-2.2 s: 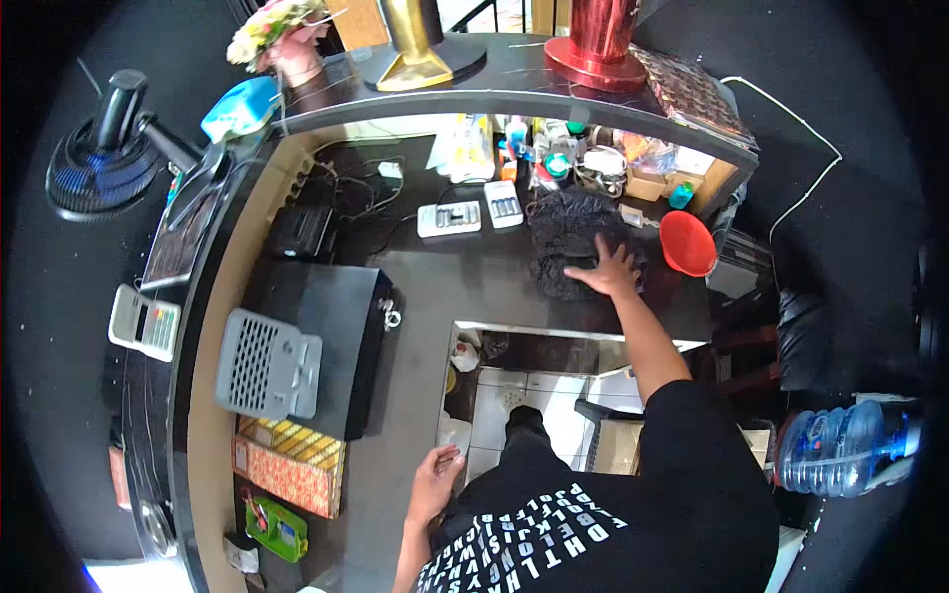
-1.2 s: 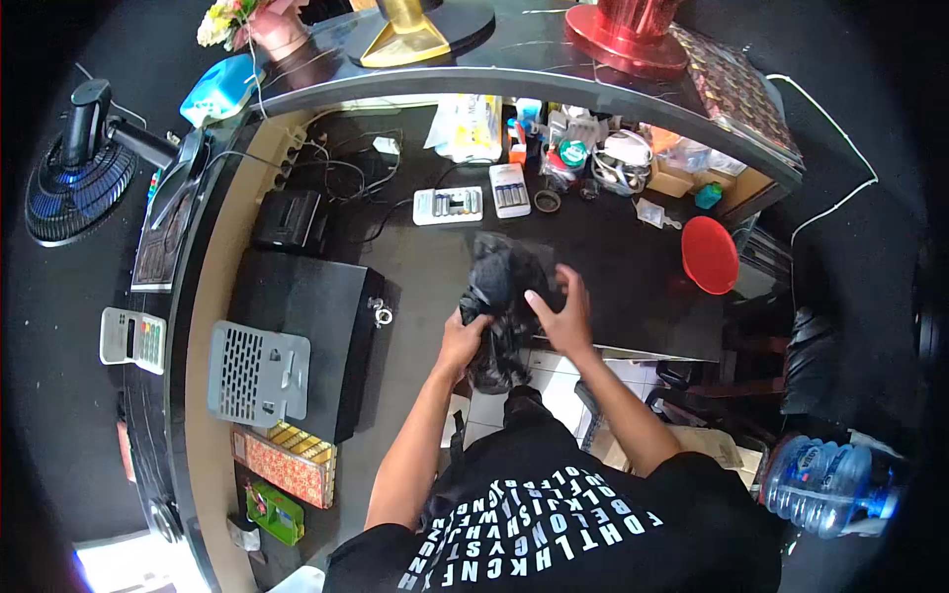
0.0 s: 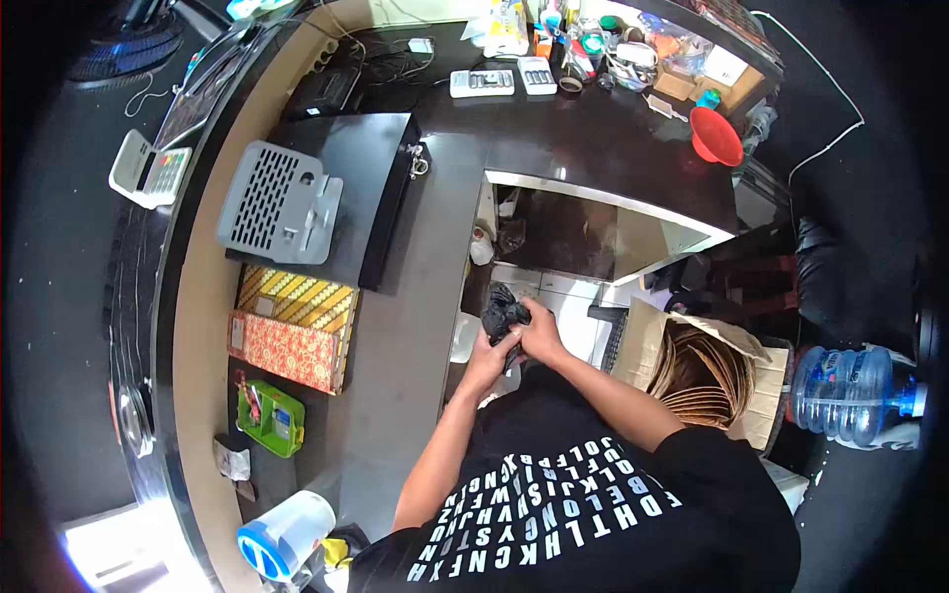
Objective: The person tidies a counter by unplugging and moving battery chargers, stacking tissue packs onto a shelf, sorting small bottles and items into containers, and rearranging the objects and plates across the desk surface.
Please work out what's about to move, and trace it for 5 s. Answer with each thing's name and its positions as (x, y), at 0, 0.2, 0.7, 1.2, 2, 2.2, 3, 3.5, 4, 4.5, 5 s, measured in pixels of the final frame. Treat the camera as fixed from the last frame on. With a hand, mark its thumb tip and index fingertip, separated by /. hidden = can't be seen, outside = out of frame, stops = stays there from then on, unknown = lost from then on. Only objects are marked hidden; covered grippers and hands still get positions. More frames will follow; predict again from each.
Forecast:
black plastic bag: (504, 314) (495, 334) (393, 337) (361, 343) stops
small white charger with blue batteries: (537, 76) (537, 76) (537, 76) (537, 76) (535, 76) (535, 82) (515, 93) (503, 82) stops
white and yellow tissue pack: (500, 28) (500, 28) (500, 28) (500, 28) (500, 28) (500, 28) (500, 28) (500, 28) (487, 27) (464, 18) (461, 26)
left hand: (517, 332)/(510, 317) (504, 345)/(499, 330) (406, 357)/(391, 352) (368, 371)/(313, 372) (476, 96)/(469, 67) (492, 101)/(459, 87) (513, 114)/(463, 87) (519, 98)/(462, 78) (510, 92)/(455, 75) (480, 72)/(439, 73) (455, 28)/(449, 40)
right hand: (512, 325)/(516, 307) (509, 364)/(503, 336) (427, 352)/(392, 309) (488, 191)/(486, 184) (529, 97)/(541, 80) (527, 103)/(546, 84) (522, 118)/(528, 91) (506, 48)/(518, 28) (487, 45)/(502, 25) (461, 41)/(483, 22) (480, 27)/(486, 23)

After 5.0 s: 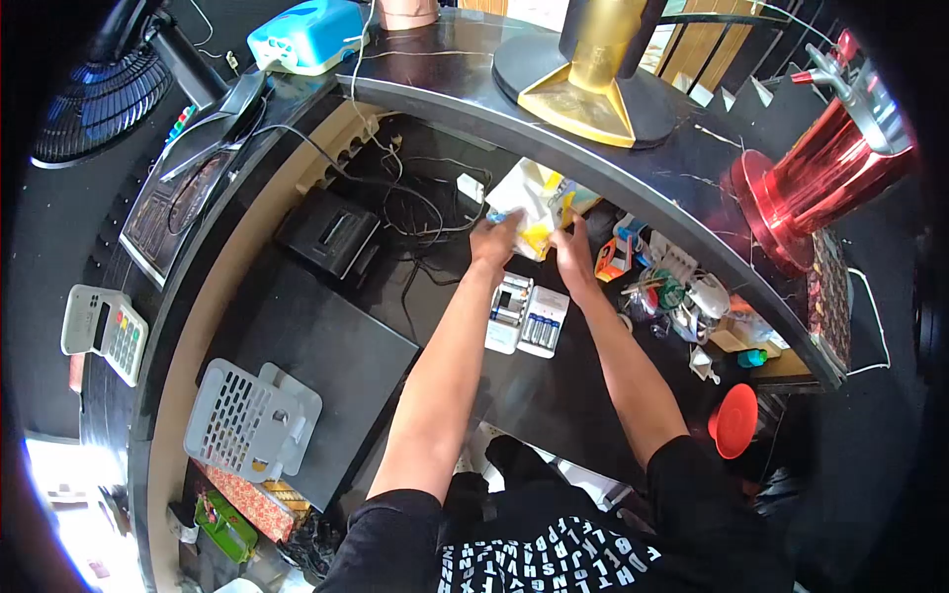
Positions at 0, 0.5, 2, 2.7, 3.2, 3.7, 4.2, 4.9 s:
white and yellow tissue pack: (529, 206) (510, 307) (435, 457) (382, 479) (378, 473) stops
orange and yellow tissue pack: (578, 200) (541, 205) (468, 418) (420, 466) (423, 458) (425, 454) (430, 455) (404, 454)
left hand: (520, 212)/(506, 214) (487, 348)/(469, 335) (445, 502)/(431, 468) (417, 509)/(363, 490) (458, 503)/(406, 484) (459, 494)/(403, 475) (463, 496)/(403, 474) (452, 437)/(412, 405)
right hand: (552, 227)/(562, 210) (541, 193)/(546, 203) (551, 345)/(591, 328) (477, 333)/(495, 292) (419, 248)/(434, 204) (399, 190)/(401, 180) (439, 214)/(453, 208) (472, 201)/(474, 196)

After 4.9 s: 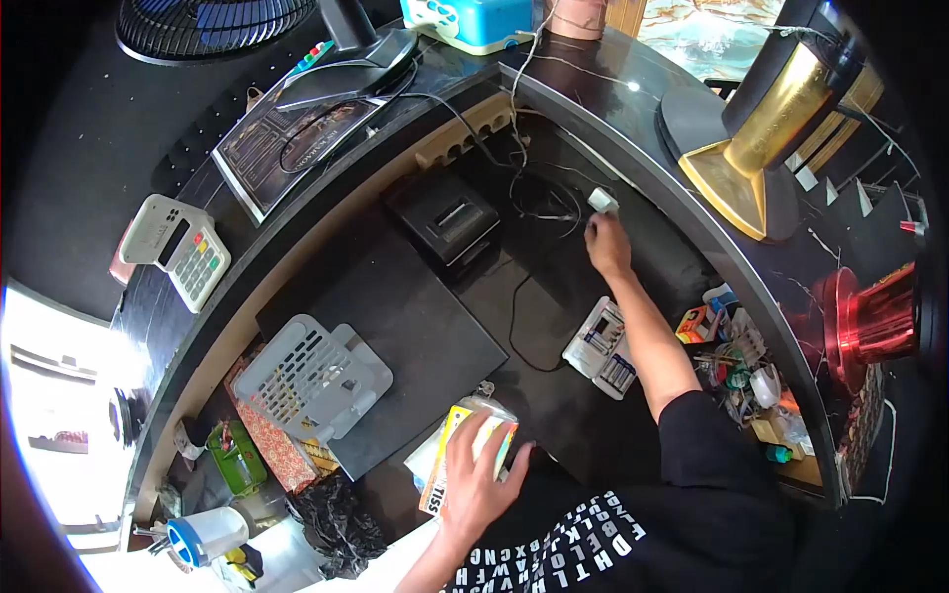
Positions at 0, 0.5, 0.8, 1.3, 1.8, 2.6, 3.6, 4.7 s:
large white battery charger: (595, 337) (595, 337) (595, 337) (595, 330) (593, 323) (604, 333) (594, 303) (590, 243)
small white charger with blue batteries: (620, 371) (620, 371) (620, 371) (620, 371) (620, 371) (620, 371) (620, 371) (617, 271)
orange and yellow tissue pack: (466, 455) (485, 465) stops
white power adapter with cable: (602, 202) (615, 214) (606, 247) (620, 216) (632, 223) (716, 313) (565, 240) (568, 218)
left hand: (522, 455)/(503, 420) (538, 307)/(521, 296) (522, 268)/(513, 270) (499, 270)/(493, 268) (518, 265)/(498, 243) (611, 267)/(619, 258) (581, 333)/(581, 284) (564, 269)/(574, 232)
right hand: (590, 227)/(593, 224) (613, 237)/(620, 236) (575, 280)/(572, 266) (616, 231)/(627, 230) (627, 247)/(624, 258) (698, 332)/(702, 314) (580, 244)/(584, 249) (609, 268)/(649, 261)

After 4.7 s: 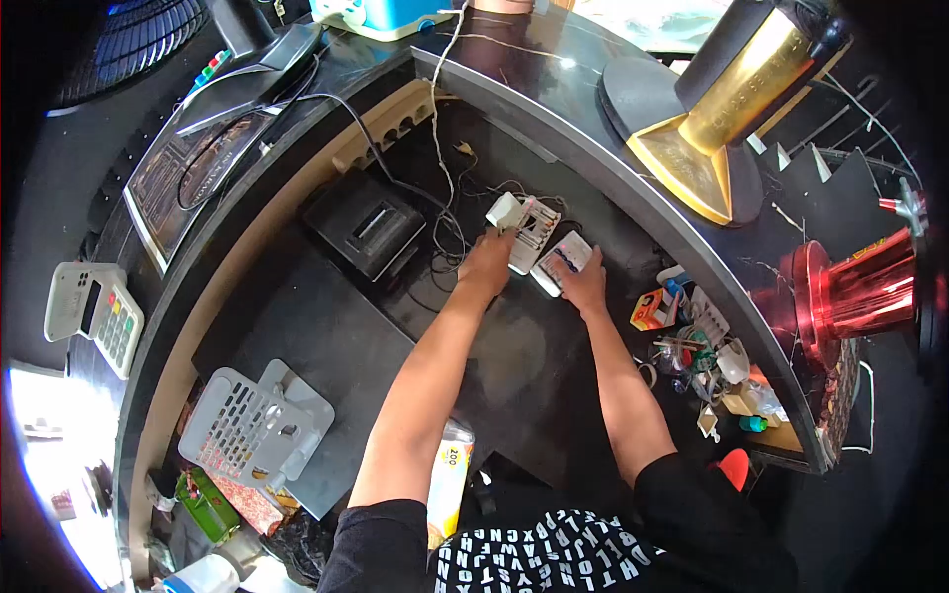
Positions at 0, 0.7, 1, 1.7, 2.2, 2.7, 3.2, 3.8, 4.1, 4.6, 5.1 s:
large white battery charger: (529, 236) (522, 212) (522, 184) (508, 158) (512, 156) stops
small white charger with blue batteries: (562, 262) (551, 234) (548, 209) (540, 176) stops
white and yellow tissue pack: hidden hidden hidden hidden hidden hidden (382, 493) (495, 437) (508, 410) (508, 386) (570, 368)
orange and yellow tissue pack: (449, 482) (449, 482) (449, 482) (449, 482) (449, 482) (429, 485) (429, 486) (534, 440) (549, 408) (579, 393) (549, 428)
white power adapter with cable: (503, 211) (500, 194) (503, 168) (489, 147) stops
left hand: (503, 267)/(510, 225) (515, 251)/(518, 213) (510, 220)/(512, 182) (516, 208)/(509, 180) (525, 209)/(521, 173) (530, 383)/(524, 327) (438, 543)/(374, 505) (521, 512)/(482, 451) (536, 449)/(497, 404) (488, 404)/(486, 395) (551, 405)/(537, 373)
right hand: (552, 259)/(595, 246) (562, 239)/(559, 232) (554, 221)/(551, 204) (539, 194)/(535, 181) (540, 211)/(548, 190) (466, 454)/(485, 417) (433, 482)/(464, 436) (566, 412)/(572, 379) (562, 410)/(567, 396) (611, 393)/(608, 383) (556, 398)/(569, 373)

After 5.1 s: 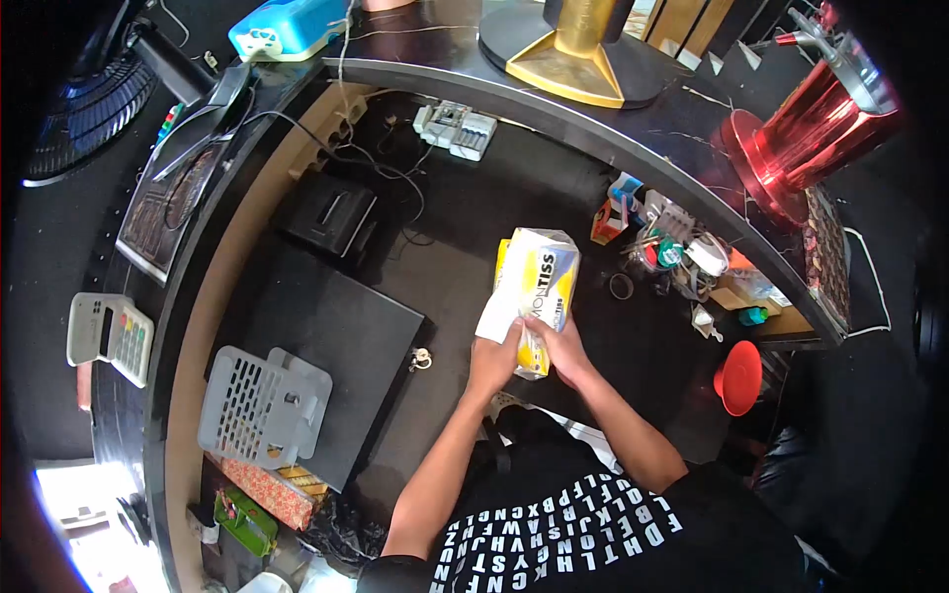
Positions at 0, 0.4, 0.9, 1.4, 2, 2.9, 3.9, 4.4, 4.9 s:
white and yellow tissue pack: (531, 285) (532, 174) (503, 147) stops
orange and yellow tissue pack: (531, 350) (510, 224) (500, 179) (508, 178) (495, 181) stops
small orange box: (609, 221) (609, 221) (609, 221) (609, 221) (614, 221) (568, 160) (544, 182) stops
left hand: (522, 323)/(506, 300) (505, 284)/(464, 253) (518, 257)/(490, 240) (491, 156)/(477, 153) (608, 241)/(603, 190) (551, 277)/(526, 244) (544, 271)/(531, 255) (541, 265)/(532, 250) (665, 276)/(645, 225)
right hand: (527, 317)/(536, 294) (524, 198)/(547, 176) (512, 143)/(524, 129) (515, 145)/(524, 140) (603, 330)/(606, 320) (565, 167)/(581, 160) (588, 202)/(605, 188) (638, 206)/(645, 196) (654, 214)/(655, 212)

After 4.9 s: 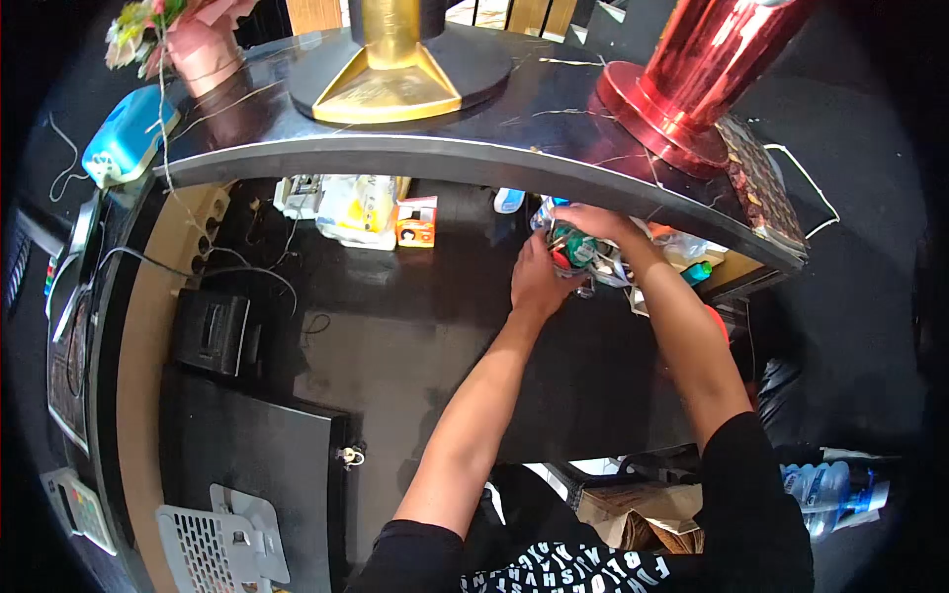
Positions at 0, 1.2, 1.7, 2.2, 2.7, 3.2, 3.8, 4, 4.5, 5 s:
clear jar with green-lidded items: (571, 249) (431, 297) stops
roll of tape: (531, 320) (531, 320) (531, 320) (518, 341) (502, 349) (502, 349) (502, 349) (502, 349) (505, 349) (538, 366)
small dark square case: (586, 289) (587, 287) (590, 297) (584, 341) (581, 342) (581, 342) (577, 358) (596, 376) (626, 356) (627, 360)
clear container of white cables: (612, 264) (612, 264) (612, 264) (612, 264) (621, 250) (624, 294) (633, 328) stops
left hand: (584, 277)/(543, 230) (463, 321)/(400, 284) (492, 353)/(437, 336) (522, 354)/(509, 318) (506, 375)/(488, 335) (556, 364)/(545, 318) (580, 371)/(574, 345) (596, 395)/(584, 366) (524, 365)/(498, 328) (550, 384)/(525, 338)
right hand: (549, 213)/(552, 210) (580, 261)/(593, 247) (580, 296)/(586, 283) (584, 325)/(581, 328) (611, 288)/(622, 275) (617, 339)/(626, 337) (622, 386)/(636, 370) (606, 390)/(609, 372) (631, 364)/(638, 342) (620, 379)/(632, 355)

